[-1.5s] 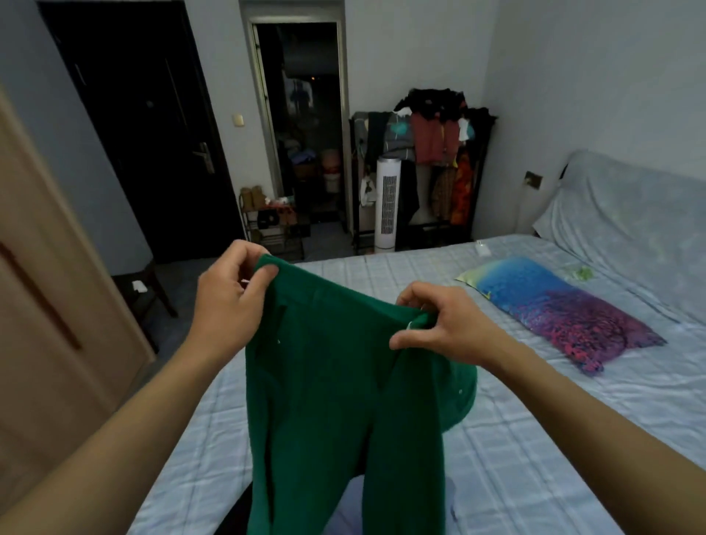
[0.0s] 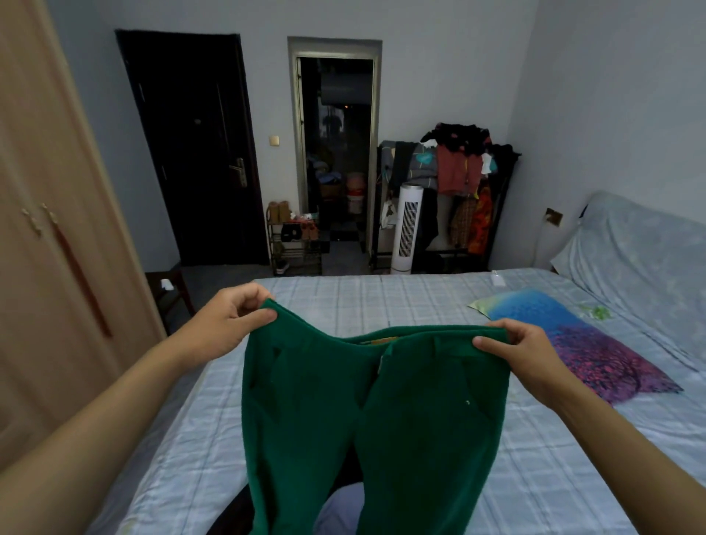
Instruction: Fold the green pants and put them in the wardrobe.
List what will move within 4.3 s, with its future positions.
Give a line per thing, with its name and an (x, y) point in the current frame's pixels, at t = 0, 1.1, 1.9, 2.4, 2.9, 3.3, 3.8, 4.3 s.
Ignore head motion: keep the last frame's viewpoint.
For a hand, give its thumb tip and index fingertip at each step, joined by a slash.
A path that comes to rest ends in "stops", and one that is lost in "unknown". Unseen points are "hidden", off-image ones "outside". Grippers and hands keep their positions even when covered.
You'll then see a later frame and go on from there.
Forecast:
green pants: (373, 425) (381, 446) (378, 438) (350, 470) outside outside (524, 483) (524, 331)
left hand: (274, 312)/(276, 315) (377, 338)/(373, 342) (331, 387)/(339, 322) (330, 358)/(326, 343) (516, 526)/(515, 442) outside (483, 343)/(471, 321) (491, 261)/(476, 236)
right hand: (471, 343)/(478, 337) (380, 342)/(378, 339) (394, 353)/(389, 343) (429, 339)/(430, 329) (683, 393)/(677, 391) outside (582, 324)/(589, 328) (620, 253)/(629, 246)

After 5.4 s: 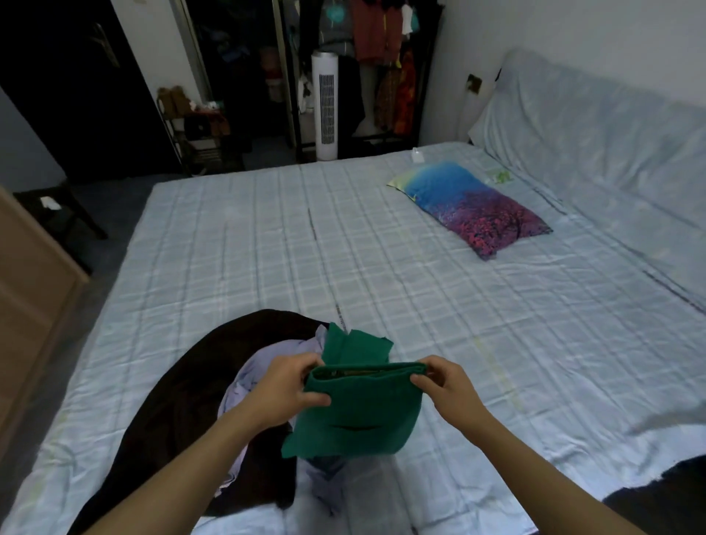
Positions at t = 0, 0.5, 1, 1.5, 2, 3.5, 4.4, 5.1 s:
green pants: (359, 405) (348, 368) (353, 352) (351, 362) (348, 377) (357, 329) (354, 325) (342, 277)
left hand: (330, 402)/(322, 386) (339, 342)/(335, 329) (349, 305)/(339, 301) (331, 376)/(335, 360) (283, 447)/(311, 413) (335, 298)/(336, 293) (334, 338)/(344, 319) (309, 263)/(315, 251)
right hand: (413, 377)/(411, 378) (402, 340)/(399, 341) (394, 313)/(391, 311) (375, 371)/(376, 362) (370, 458)/(363, 428) (381, 321)/(384, 312) (372, 363)/(369, 335) (390, 275)/(378, 263)

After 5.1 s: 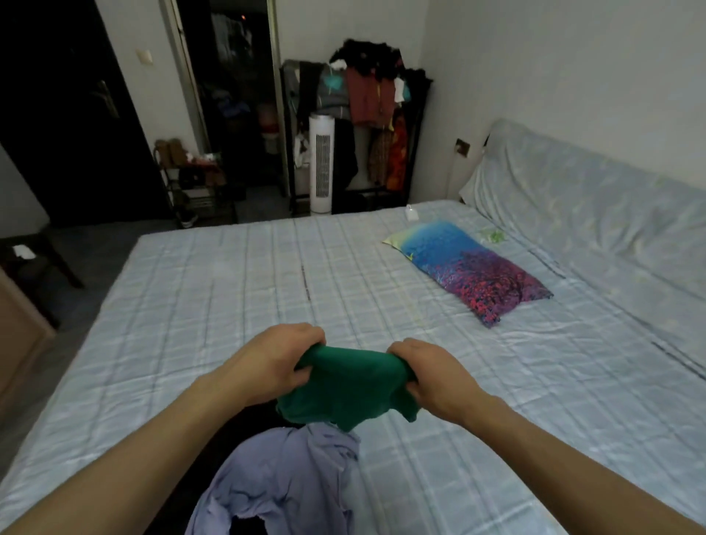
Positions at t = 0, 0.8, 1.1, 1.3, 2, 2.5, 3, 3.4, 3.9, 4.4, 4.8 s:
green pants: (350, 385) outside hidden hidden hidden hidden hidden hidden hidden hidden hidden
left hand: (311, 368)/(319, 353) outside unknown
right hand: (407, 381)/(391, 365) outside unknown

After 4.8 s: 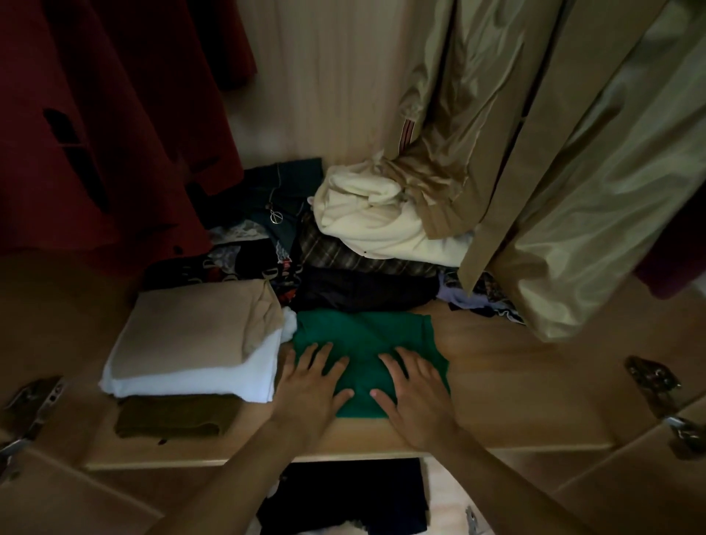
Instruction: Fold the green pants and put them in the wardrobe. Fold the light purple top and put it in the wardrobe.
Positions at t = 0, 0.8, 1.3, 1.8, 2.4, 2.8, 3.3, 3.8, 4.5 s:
left hand: (347, 401)/(335, 386) (463, 444)/(464, 403) unknown
right hand: (374, 385)/(385, 360) (490, 489)/(517, 454) unknown

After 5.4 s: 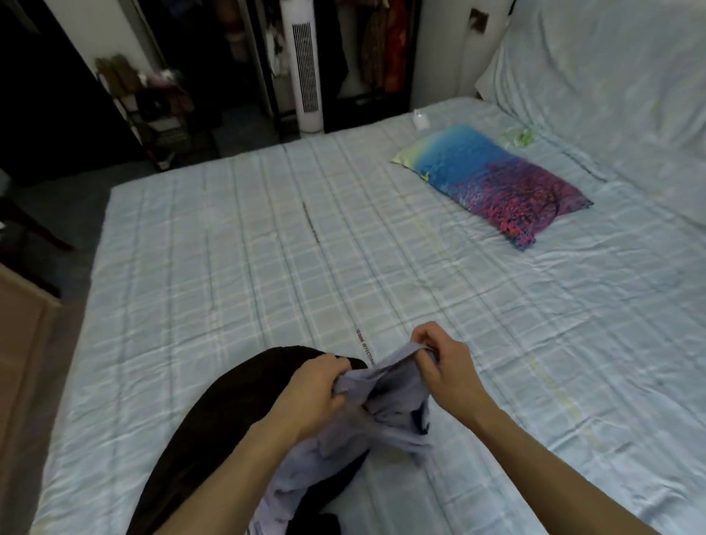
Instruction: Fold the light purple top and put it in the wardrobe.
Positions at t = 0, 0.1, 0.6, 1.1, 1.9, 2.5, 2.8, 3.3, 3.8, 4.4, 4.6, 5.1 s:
light purple top: (347, 428) (347, 433) outside outside outside (491, 515) (491, 515) (474, 520) (480, 502) (544, 412) (564, 388) (540, 356)
left hand: (349, 391)/(345, 391) (338, 381)/(341, 383) (332, 330)/(338, 341) unknown
right hand: (419, 350)/(413, 351) (430, 342)/(424, 344) (637, 299)/(626, 308) unknown

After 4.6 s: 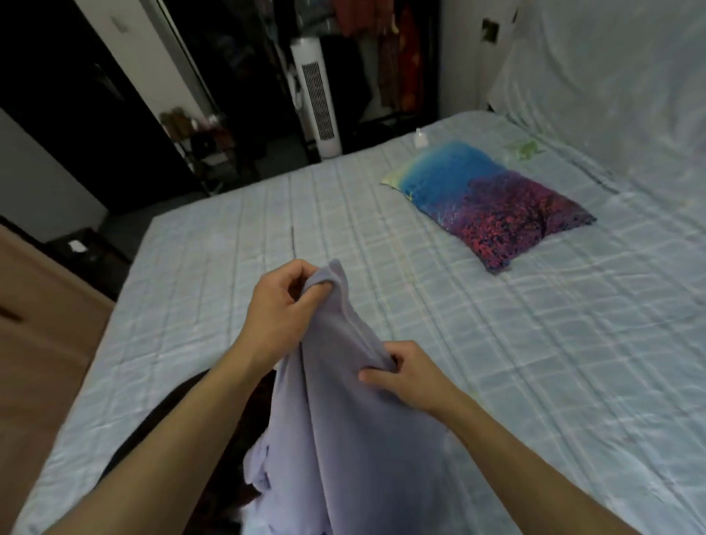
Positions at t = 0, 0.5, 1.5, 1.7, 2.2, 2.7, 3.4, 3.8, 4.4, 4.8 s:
light purple top: (347, 425) (253, 389) (216, 412) (220, 425) (230, 418) (204, 443) (208, 464) (235, 447) (224, 453) (260, 429)
left hand: (327, 278)/(325, 290) (50, 176)/(74, 194) outside/(4, 290) (12, 297)/(16, 310) (46, 317)/(59, 329) (168, 282)/(170, 311) (196, 296)/(200, 288) (185, 323)/(187, 324) (237, 408)/(247, 354) (233, 412)/(239, 404)
right hand: (361, 377)/(373, 379) (384, 381)/(397, 373) (445, 268)/(461, 279) (432, 274)/(433, 265) (397, 240)/(403, 236) (209, 272)/(215, 278) (160, 288)/(172, 296) (241, 298)/(225, 279) (239, 308)/(221, 283) (286, 280)/(261, 269)

